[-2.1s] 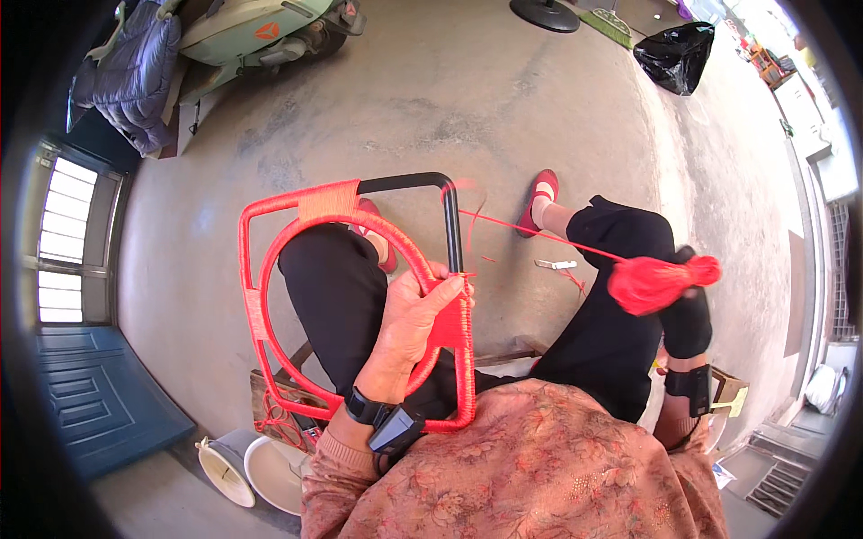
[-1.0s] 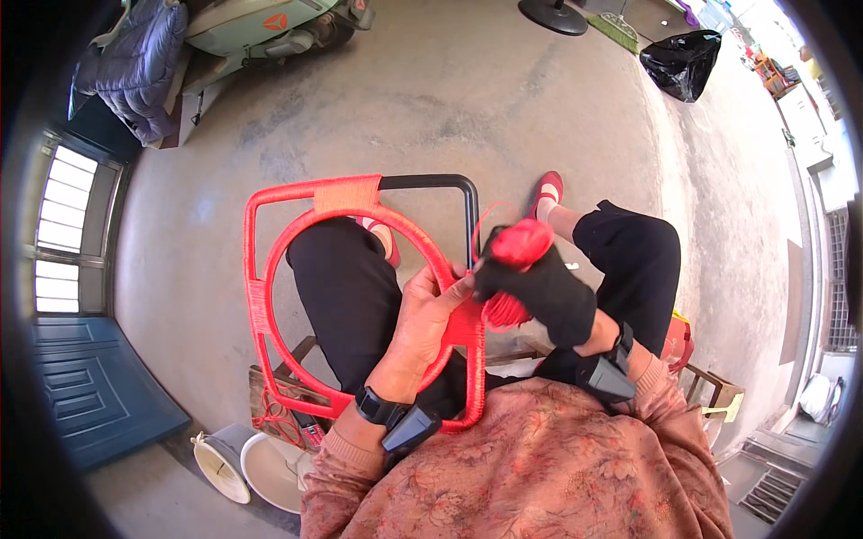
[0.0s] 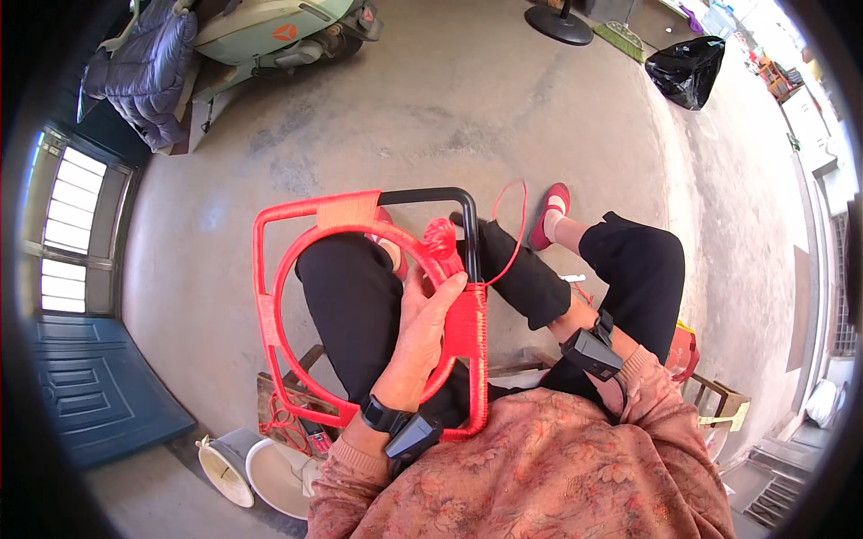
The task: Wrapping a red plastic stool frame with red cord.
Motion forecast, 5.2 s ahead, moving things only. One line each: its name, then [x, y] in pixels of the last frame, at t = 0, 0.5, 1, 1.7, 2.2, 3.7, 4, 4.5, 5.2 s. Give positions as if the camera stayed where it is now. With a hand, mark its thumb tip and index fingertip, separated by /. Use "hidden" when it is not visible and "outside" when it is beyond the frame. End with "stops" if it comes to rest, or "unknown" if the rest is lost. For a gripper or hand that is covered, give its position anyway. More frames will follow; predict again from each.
bundle of red cord: [440, 245] [489, 240] [703, 273] [557, 298] [564, 286] [522, 233] [522, 247] [596, 283] [433, 293]
left hand: [460, 277]/[450, 255] [463, 273]/[462, 260] [471, 282]/[472, 286] [471, 286]/[469, 275] [473, 284]/[472, 282] [480, 283]/[477, 270] [480, 287]/[475, 272] [482, 290]/[476, 277] [367, 298]/[385, 263]
right hand: [469, 246]/[452, 224] [494, 255]/[505, 206] [709, 256]/[702, 245] [547, 278]/[538, 276] [564, 250]/[560, 267] [540, 232]/[530, 219] [538, 214]/[521, 206] [670, 252]/[654, 247] [454, 318]/[441, 255]

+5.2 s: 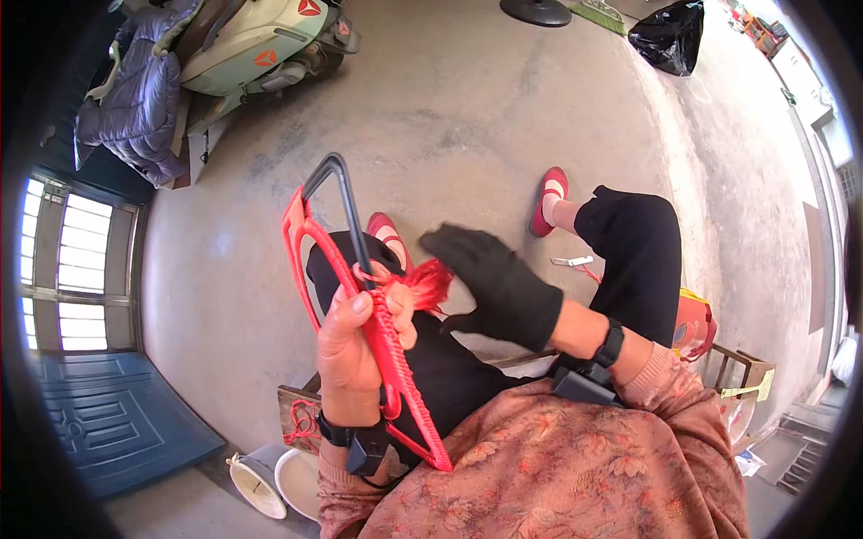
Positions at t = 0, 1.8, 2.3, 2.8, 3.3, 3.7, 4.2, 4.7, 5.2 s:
bundle of red cord: [418, 286] [613, 197] [558, 247] [553, 277] [584, 241] [453, 262] [444, 231] [561, 240] [567, 261]
left hand: [356, 296]/[371, 263] [461, 273]/[462, 266] [467, 278]/[462, 267] [463, 278]/[458, 267] [450, 267]/[454, 269] [439, 264]/[437, 253] [448, 265]/[433, 240] [467, 275]/[468, 275] [457, 272]/[460, 272]
right hand: [452, 310]/[430, 250] [603, 191]/[594, 173] [545, 227]/[533, 215] [526, 265]/[521, 266] [609, 200]/[585, 204] [468, 271]/[450, 270] [428, 258]/[434, 215] [567, 241]/[557, 210] [557, 276]/[553, 257]

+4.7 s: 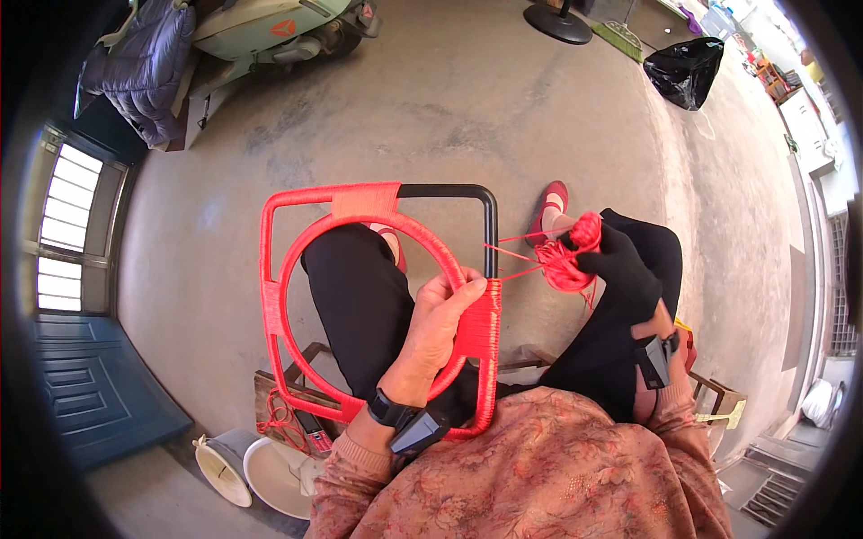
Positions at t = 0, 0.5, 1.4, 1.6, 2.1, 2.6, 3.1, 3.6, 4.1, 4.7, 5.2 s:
bundle of red cord: [570, 255] [569, 275] [553, 269] [576, 219] [458, 196] [481, 223] [646, 268] [519, 296] [516, 291] [560, 319] [574, 341]
left hand: [480, 280]/[480, 280] [470, 275]/[473, 276] [468, 271]/[471, 275] [469, 271]/[468, 268] [458, 262]/[445, 234] [477, 272]/[481, 273] [477, 272]/[473, 263] [476, 277]/[472, 269] [468, 279]/[469, 282] [464, 286]/[469, 288] [475, 281]/[476, 281]
right hand: [578, 257]/[569, 225] [558, 289]/[556, 270] [555, 226]/[539, 244] [590, 190]/[570, 194] [461, 242]/[446, 221] [514, 233]/[508, 216] [660, 224]/[633, 207] [490, 296]/[491, 294] [486, 272]/[492, 284] [532, 306]/[534, 317] [549, 334]/[550, 340]

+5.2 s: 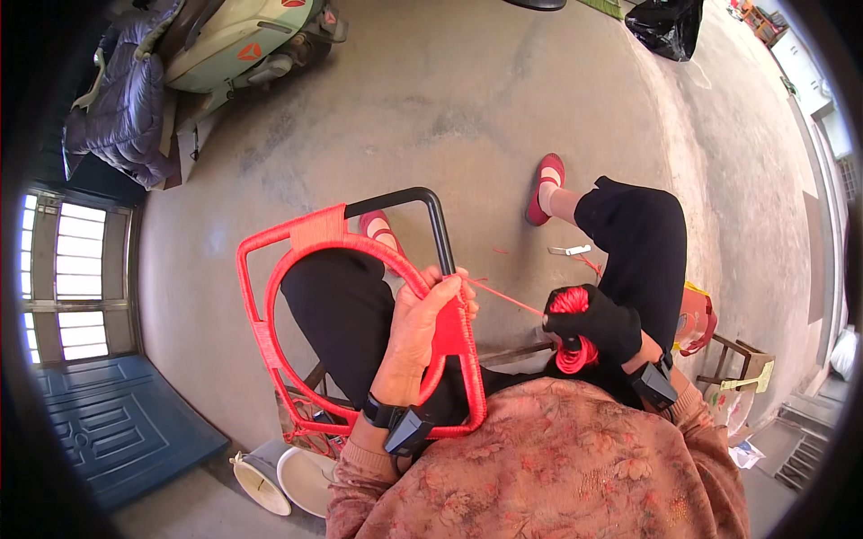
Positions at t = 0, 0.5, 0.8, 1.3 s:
bundle of red cord: [572, 327] [656, 299] [746, 262] [492, 329]
left hand: [456, 278]/[459, 277] [446, 278]/[448, 275] [436, 275]/[442, 274] [417, 263]/[429, 256]
right hand: [544, 323]/[547, 329] [693, 254]/[673, 252] [765, 250]/[751, 239] [467, 321]/[458, 302]

